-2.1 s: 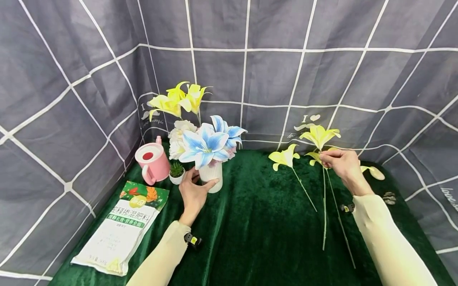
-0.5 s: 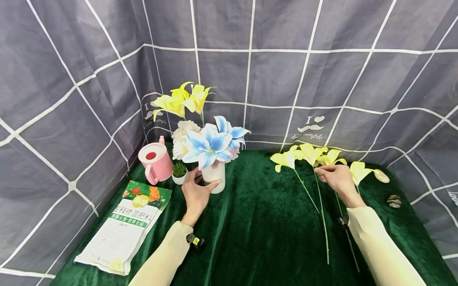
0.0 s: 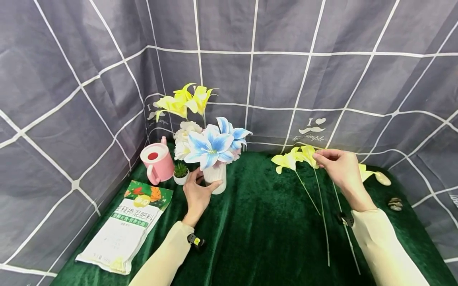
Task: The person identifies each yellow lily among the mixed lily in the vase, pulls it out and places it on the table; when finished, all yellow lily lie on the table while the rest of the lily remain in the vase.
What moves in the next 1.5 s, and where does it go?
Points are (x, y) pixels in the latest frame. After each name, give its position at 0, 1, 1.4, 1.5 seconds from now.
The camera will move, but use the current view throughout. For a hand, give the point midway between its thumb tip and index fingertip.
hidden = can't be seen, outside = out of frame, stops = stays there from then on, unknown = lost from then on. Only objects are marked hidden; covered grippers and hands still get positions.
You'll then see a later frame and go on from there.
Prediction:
right hand: (316, 153) (228, 109) (212, 113) (209, 115)

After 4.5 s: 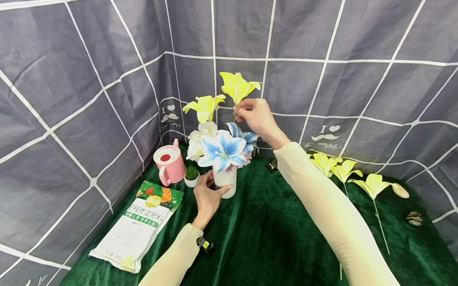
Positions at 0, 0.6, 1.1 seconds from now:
yellow lily: (238, 89) (252, 79) (275, 64)
right hand: (237, 111) (247, 102) (261, 89)

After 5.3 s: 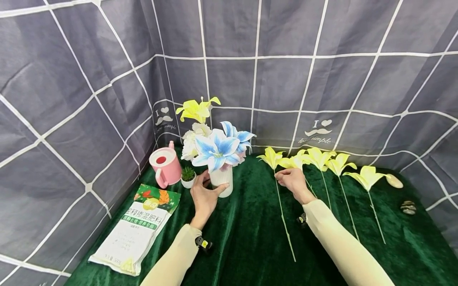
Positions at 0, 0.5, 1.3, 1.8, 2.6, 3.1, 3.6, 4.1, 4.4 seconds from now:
yellow lily: (198, 111) (198, 111) (198, 111) (198, 111) (198, 111) (202, 109) (208, 100) (216, 87) (223, 77)
right hand: (278, 175) (290, 168) (271, 131) (228, 116) (209, 130) (212, 128) (213, 123) (218, 113) (223, 103)

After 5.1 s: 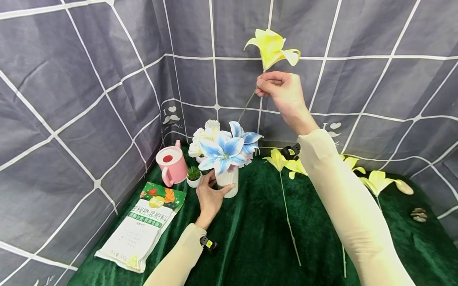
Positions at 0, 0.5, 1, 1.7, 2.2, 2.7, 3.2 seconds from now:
yellow lily: (270, 50) (306, 44) (353, 47) (440, 55) (354, 88) (280, 135) (260, 151)
right hand: (259, 81) (283, 74) (318, 73) (384, 82) (339, 120) (278, 156) (261, 169)

